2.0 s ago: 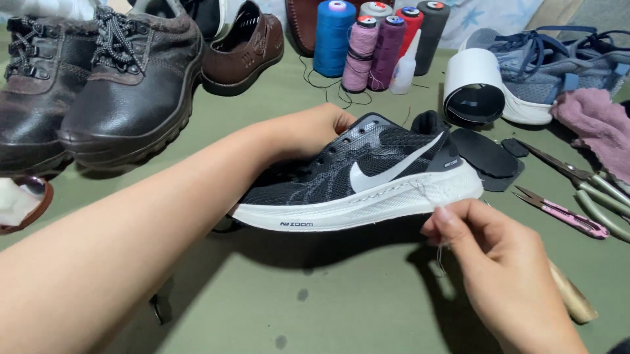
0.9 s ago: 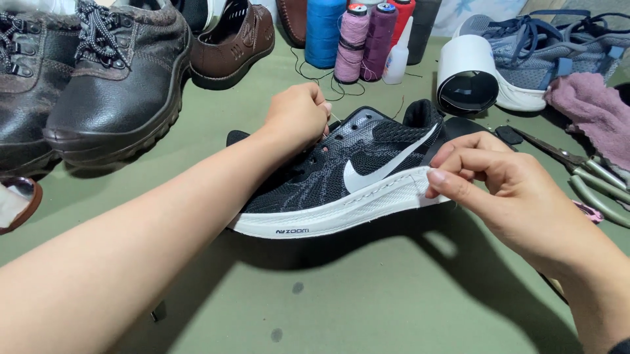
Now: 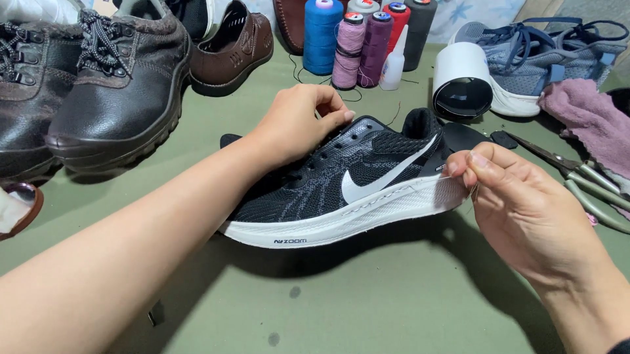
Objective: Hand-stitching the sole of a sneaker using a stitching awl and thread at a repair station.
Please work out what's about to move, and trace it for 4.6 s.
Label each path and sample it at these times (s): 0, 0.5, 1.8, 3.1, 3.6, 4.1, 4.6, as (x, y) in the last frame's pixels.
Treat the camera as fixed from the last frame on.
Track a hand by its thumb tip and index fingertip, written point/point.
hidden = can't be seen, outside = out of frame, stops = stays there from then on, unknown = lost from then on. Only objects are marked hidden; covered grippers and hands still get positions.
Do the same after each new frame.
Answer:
black sneaker with white sole: (349, 185) (349, 180) (342, 180) (339, 176) (350, 179) (361, 177) (321, 154)
white stitching thread: (443, 176) (446, 172) (437, 162) (453, 155) (444, 151) hidden hidden
left hand: (350, 113)/(345, 124) (330, 106)/(318, 96) (344, 169)/(359, 168) (332, 97)/(323, 107) (365, 234)/(323, 135) (340, 204)/(317, 123) (304, 192)/(253, 125)
right hand: (474, 157)/(470, 182) (469, 154)/(469, 169) (466, 131)/(468, 153) (469, 118)/(470, 141) (464, 113)/(458, 129) (497, 258)/(479, 247) (469, 285)/(449, 275)

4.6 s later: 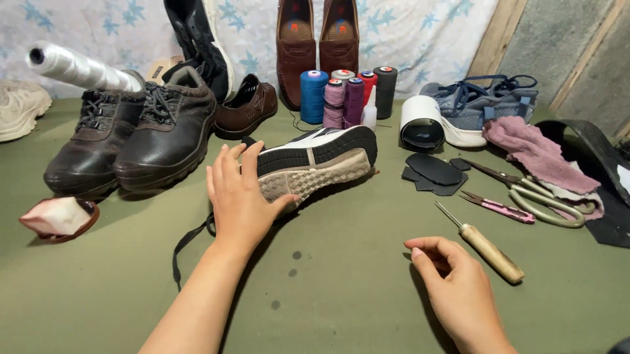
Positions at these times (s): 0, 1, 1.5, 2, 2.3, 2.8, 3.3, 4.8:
black sneaker with white sole: (307, 167) (313, 175) (318, 204) (326, 203) (324, 205) (308, 211) (311, 213) (329, 214)
white stitching thread: hidden hidden (396, 238) (396, 238) (396, 238) (379, 220) (367, 207) (372, 222)
left hand: (295, 197)/(259, 146) (275, 179)/(285, 164) (267, 255)/(283, 242) (351, 226)/(351, 176) (336, 237)/(340, 233) (344, 244)/(346, 258) (342, 254)/(346, 251) (354, 186)/(344, 190)
right hand: (417, 253)/(404, 251) (420, 244)/(416, 227) (415, 245)/(429, 214) (413, 252)/(423, 216) (435, 214)/(426, 202) (369, 213)/(377, 219) (377, 201)/(376, 202) (381, 224)/(370, 239)

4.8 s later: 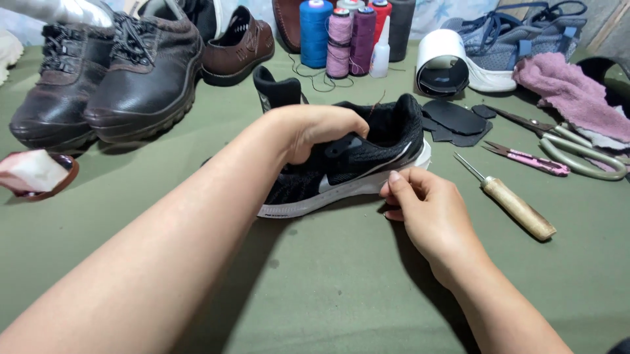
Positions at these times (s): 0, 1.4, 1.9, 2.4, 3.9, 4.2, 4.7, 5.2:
black sneaker with white sole: (335, 167) (326, 164) (320, 160) (325, 168) (314, 152) (310, 149) stops
wooden-handled stitching awl: (512, 204) (512, 204) (512, 204) (512, 204) (512, 204) (503, 194) (521, 167) (462, 175)
white stitching thread: (384, 175) (390, 197) (401, 206) (412, 219) (379, 167) stops
left hand: (364, 134)/(352, 141) (361, 153)/(362, 158) (377, 159)/(372, 171) (376, 163)/(373, 167) (345, 141)/(331, 107) (359, 130)/(335, 120) (353, 126)/(341, 99) (352, 126)/(336, 90)
right hand: (395, 176)/(381, 194) (410, 189)/(404, 209) (418, 208)/(400, 195) (425, 226)/(403, 210) (475, 168)/(458, 151) (491, 203)/(502, 176) (508, 161)/(514, 144) (443, 168)/(442, 155)

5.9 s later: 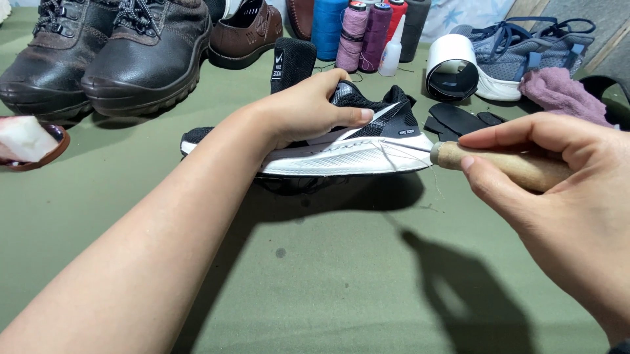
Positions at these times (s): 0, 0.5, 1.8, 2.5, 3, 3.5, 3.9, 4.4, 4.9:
black sneaker with white sole: (320, 138) (318, 135) (317, 139) (294, 165) (296, 162) (291, 165) stops
wooden-handled stitching awl: (487, 162) (471, 140) (434, 131) (416, 235) (396, 211) (391, 210) (405, 216) (410, 230) (401, 222)
left hand: (371, 115)/(358, 91) (369, 115)/(359, 115) (371, 118)/(357, 120) (344, 193)/(348, 179) (353, 190)/(336, 194) (329, 196)/(346, 196) (330, 198)/(348, 198) stops
right hand: (464, 157)/(462, 147) (440, 134)/(443, 137) (425, 126)/(438, 131) (404, 228)/(396, 221) (394, 231)/(393, 219) (386, 229)/(390, 219) (402, 217)/(393, 213) (403, 211)/(396, 222) (400, 204)/(402, 226)

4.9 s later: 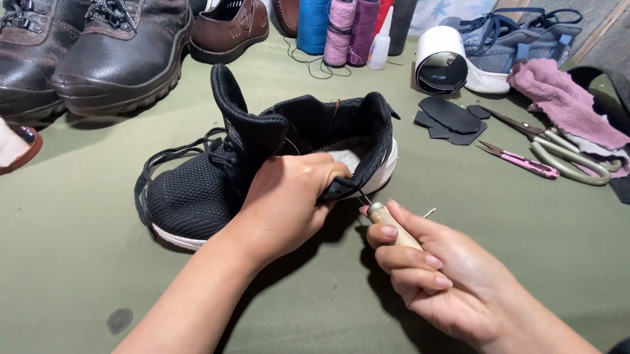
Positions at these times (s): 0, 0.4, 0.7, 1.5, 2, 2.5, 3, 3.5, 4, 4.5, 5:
black sneaker with white sole: (274, 169) (271, 171) (270, 171) (284, 170) (302, 118) (302, 114) (302, 117) (304, 123) (310, 117) (308, 120) (305, 121)
wooden-handled stitching awl: (391, 224) (383, 218) (393, 213) (397, 219) (391, 175) (391, 167) (392, 163) (393, 164) (394, 167) (397, 168) (387, 177)
white stitching thread: (362, 205) (362, 205) (362, 205) (362, 205) (362, 205) (362, 205) (362, 205) (362, 205) (370, 191) (372, 191) (364, 187)
left hand: (322, 200)/(335, 198) (328, 205)/(333, 202) (330, 205)/(334, 203) (362, 202)/(335, 188) (308, 166)/(334, 156) (300, 171)/(334, 140) (307, 174)/(327, 135) (336, 178)/(355, 140) (334, 134)/(341, 137) (353, 134)/(338, 136) (345, 143)/(343, 148)
right hand: (390, 205)/(392, 228) (381, 211)/(386, 216) (378, 218)/(380, 209) (384, 226)/(377, 215) (376, 183)/(370, 165) (379, 177)/(367, 161) (388, 175)/(372, 157) (387, 177)/(373, 157) (390, 177)/(377, 165) (398, 181)/(380, 163) (377, 187)/(383, 184)

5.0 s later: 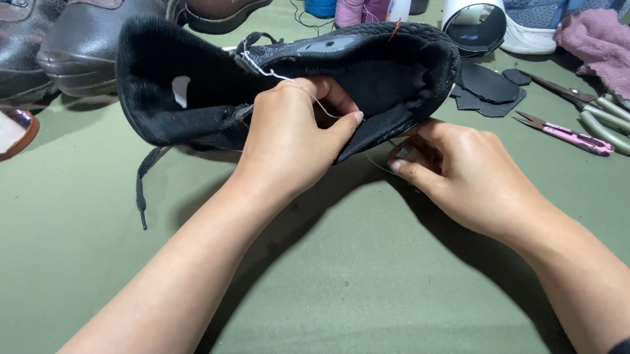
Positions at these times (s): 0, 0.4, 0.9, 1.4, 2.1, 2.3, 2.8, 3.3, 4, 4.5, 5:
wooden-handled stitching awl: (408, 153) (405, 152) (404, 157) (400, 153) (373, 134) (373, 140) (380, 149) (389, 152) (393, 176) (380, 144) (384, 147)
white stitching thread: (379, 166) (381, 170) (369, 164) (371, 154) (363, 134) (364, 133) (365, 129) (363, 146) (358, 146) (355, 151) (354, 158)
left hand: (357, 115)/(356, 121) (358, 123)/(353, 129) (358, 144)/(348, 116) (364, 136)/(357, 124) (344, 107)/(343, 94) (351, 103)/(348, 90) (347, 102)/(346, 90) (346, 99)/(349, 91) (343, 101)/(350, 92) (340, 103)/(345, 91) (344, 103)/(351, 92)
right hand: (395, 166)/(402, 162) (395, 156)/(390, 167) (387, 159)/(378, 157) (383, 154)/(378, 151) (372, 146)/(377, 150) (371, 147)/(372, 125) (372, 148)/(373, 119) (376, 154)/(373, 124) (376, 145)/(367, 122) (385, 162)/(375, 131) (384, 175)/(381, 135)

